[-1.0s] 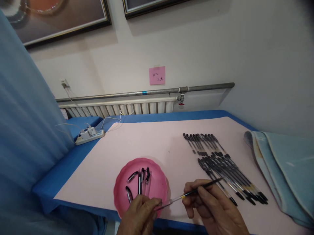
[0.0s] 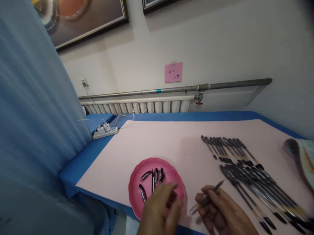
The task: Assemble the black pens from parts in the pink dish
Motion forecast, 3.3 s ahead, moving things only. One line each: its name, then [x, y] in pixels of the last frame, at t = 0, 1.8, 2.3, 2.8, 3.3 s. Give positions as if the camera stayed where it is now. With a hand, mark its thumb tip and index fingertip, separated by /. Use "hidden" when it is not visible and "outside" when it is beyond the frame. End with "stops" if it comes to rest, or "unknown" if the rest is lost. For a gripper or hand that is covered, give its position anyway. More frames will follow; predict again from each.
clear pen barrel: [204, 200] hidden [194, 221] [196, 208] [198, 198]
black pen grip with tip: hidden [181, 197] [183, 196] [181, 190] [196, 174]
left hand: [175, 197]/[178, 185] [182, 189]/[178, 187] [184, 189]/[179, 186] [180, 185]/[174, 178] [152, 180]/[154, 178]

